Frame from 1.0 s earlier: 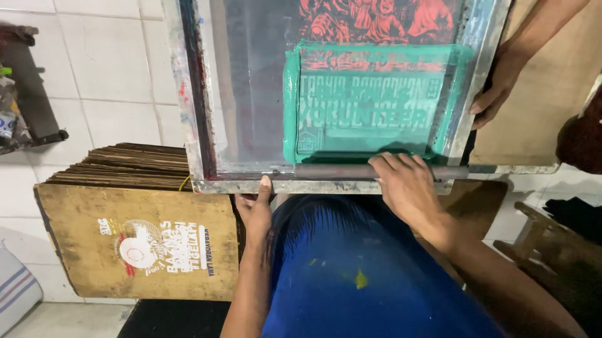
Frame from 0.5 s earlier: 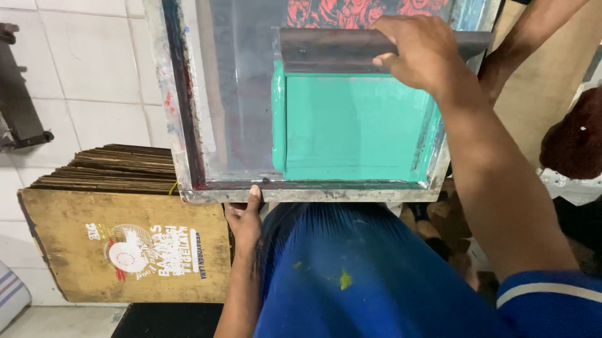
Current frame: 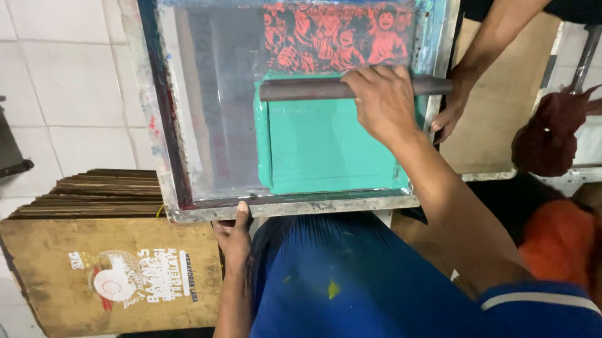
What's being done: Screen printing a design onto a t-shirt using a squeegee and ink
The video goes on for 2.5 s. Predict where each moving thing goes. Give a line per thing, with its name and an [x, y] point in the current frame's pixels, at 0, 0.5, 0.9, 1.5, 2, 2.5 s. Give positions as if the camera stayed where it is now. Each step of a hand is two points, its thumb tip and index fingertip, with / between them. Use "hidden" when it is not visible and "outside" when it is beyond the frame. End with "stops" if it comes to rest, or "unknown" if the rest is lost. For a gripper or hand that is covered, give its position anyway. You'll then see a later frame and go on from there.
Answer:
long dark squeegee: [356, 88] [354, 180] [348, 103] [347, 190] [345, 200] [342, 203]
metal-framed printing screen: [295, 101] [295, 100] [297, 111] [302, 108] [304, 108] [305, 114]
left hand: [243, 199]/[226, 199] [246, 201]/[226, 201] [239, 202]/[223, 198] [244, 198]/[231, 200] [184, 202]/[135, 221] [176, 157]/[177, 176]
right hand: [358, 100]/[348, 83] [349, 183]/[342, 179] [358, 116]/[341, 98] [347, 193]/[337, 186] [364, 219]/[373, 192] [438, 178]/[434, 207]

